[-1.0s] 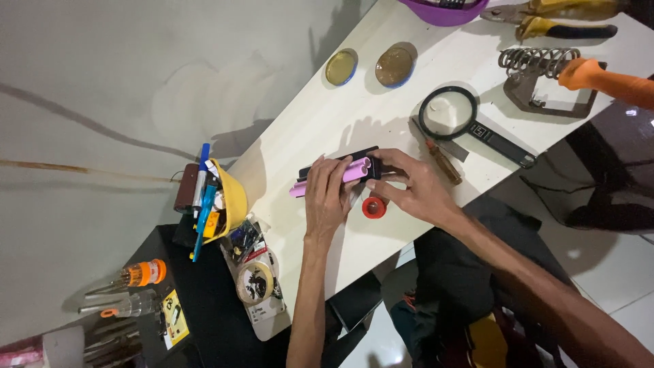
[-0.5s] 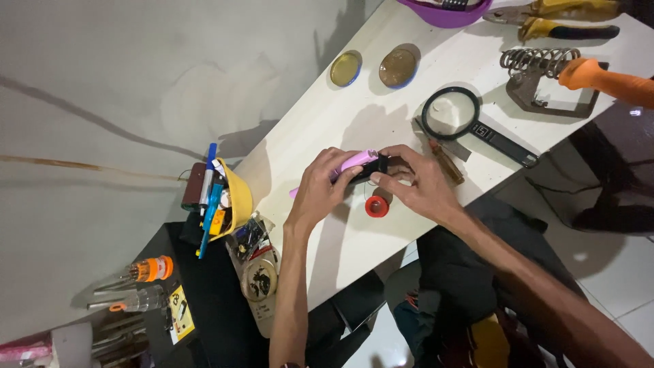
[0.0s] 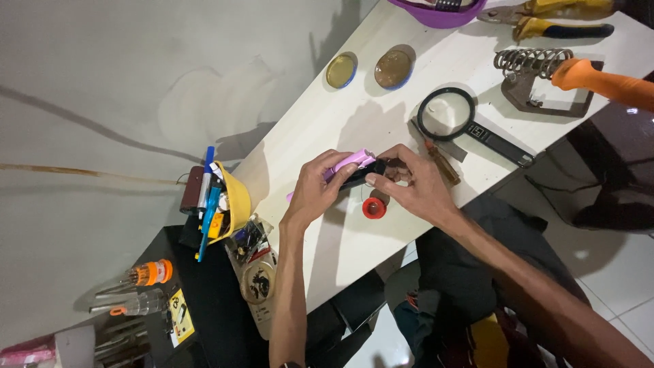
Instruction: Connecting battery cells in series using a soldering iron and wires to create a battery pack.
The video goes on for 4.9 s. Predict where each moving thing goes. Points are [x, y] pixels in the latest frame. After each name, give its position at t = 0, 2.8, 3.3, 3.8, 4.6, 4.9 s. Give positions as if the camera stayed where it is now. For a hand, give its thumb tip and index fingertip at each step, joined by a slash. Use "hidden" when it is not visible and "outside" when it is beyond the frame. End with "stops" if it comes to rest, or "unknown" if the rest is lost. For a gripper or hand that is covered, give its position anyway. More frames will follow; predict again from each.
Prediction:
pink battery cells with black holder: [349, 169] [329, 189] [329, 195] [329, 196] [327, 201] [348, 202]
left hand: [356, 165]/[362, 159] [323, 206]/[316, 181] [321, 211]/[316, 188] [323, 213]/[316, 191] [324, 214]/[316, 191] [340, 217]/[336, 193]

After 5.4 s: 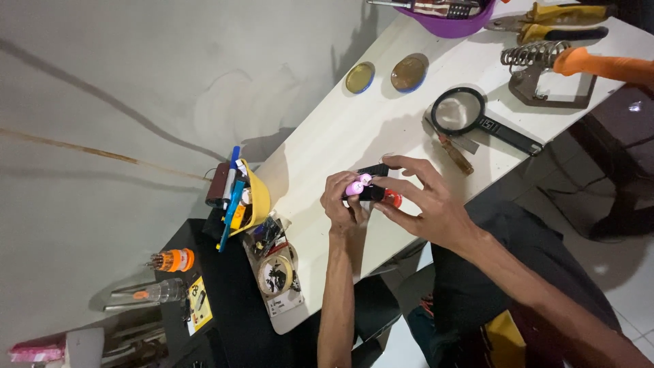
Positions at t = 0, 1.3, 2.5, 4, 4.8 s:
small metal cutter blade: [465, 143] [465, 143] [465, 143] [480, 167] [394, 185]
right hand: [376, 202]/[374, 181] [375, 207]/[377, 171] [422, 215]/[417, 208] [506, 195]/[486, 173] [401, 190]/[403, 182]

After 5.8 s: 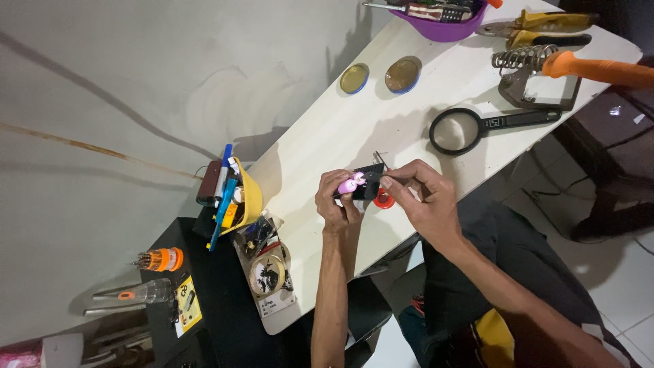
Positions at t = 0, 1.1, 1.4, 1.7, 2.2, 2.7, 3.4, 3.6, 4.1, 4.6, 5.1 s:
orange soldering iron: [573, 65] [573, 65] [573, 65] [573, 65] [573, 65] [573, 65] [573, 65] [573, 65] [573, 65] [573, 65] [646, 111]
small metal cutter blade: [374, 178] [373, 169] [374, 168] [374, 169] [376, 170] [375, 167] [374, 168] [378, 164] [425, 171] [429, 176] [429, 176]
right hand: [386, 182]/[387, 175] [380, 163]/[378, 163] [379, 164]/[377, 164] [377, 166]/[373, 166] [377, 163]/[374, 165] [377, 159]/[374, 157] [376, 162]/[375, 161] [381, 158]/[377, 156] [433, 173]/[433, 164] [595, 74]/[626, 40] outside

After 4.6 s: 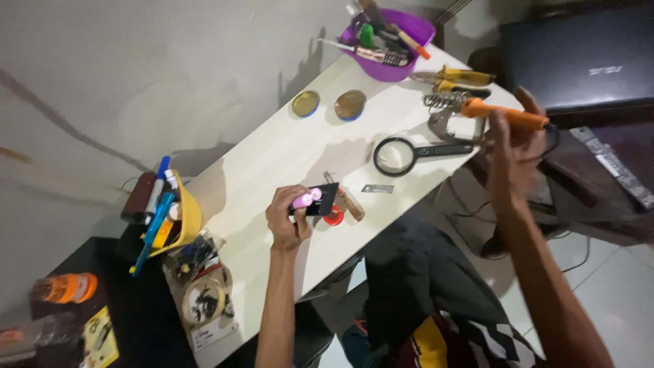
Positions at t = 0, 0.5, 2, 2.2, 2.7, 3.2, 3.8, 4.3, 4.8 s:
orange soldering iron: [488, 110] [531, 143] [402, 233] [400, 235] [396, 236] [400, 231] [400, 234] stops
right hand: [499, 111]/[516, 91] [551, 166]/[545, 155] [403, 239]/[405, 229] [401, 243]/[403, 232] [388, 242]/[395, 228] [390, 235]/[395, 222] [402, 243]/[404, 230] [400, 248]/[403, 233] [399, 250]/[403, 236]

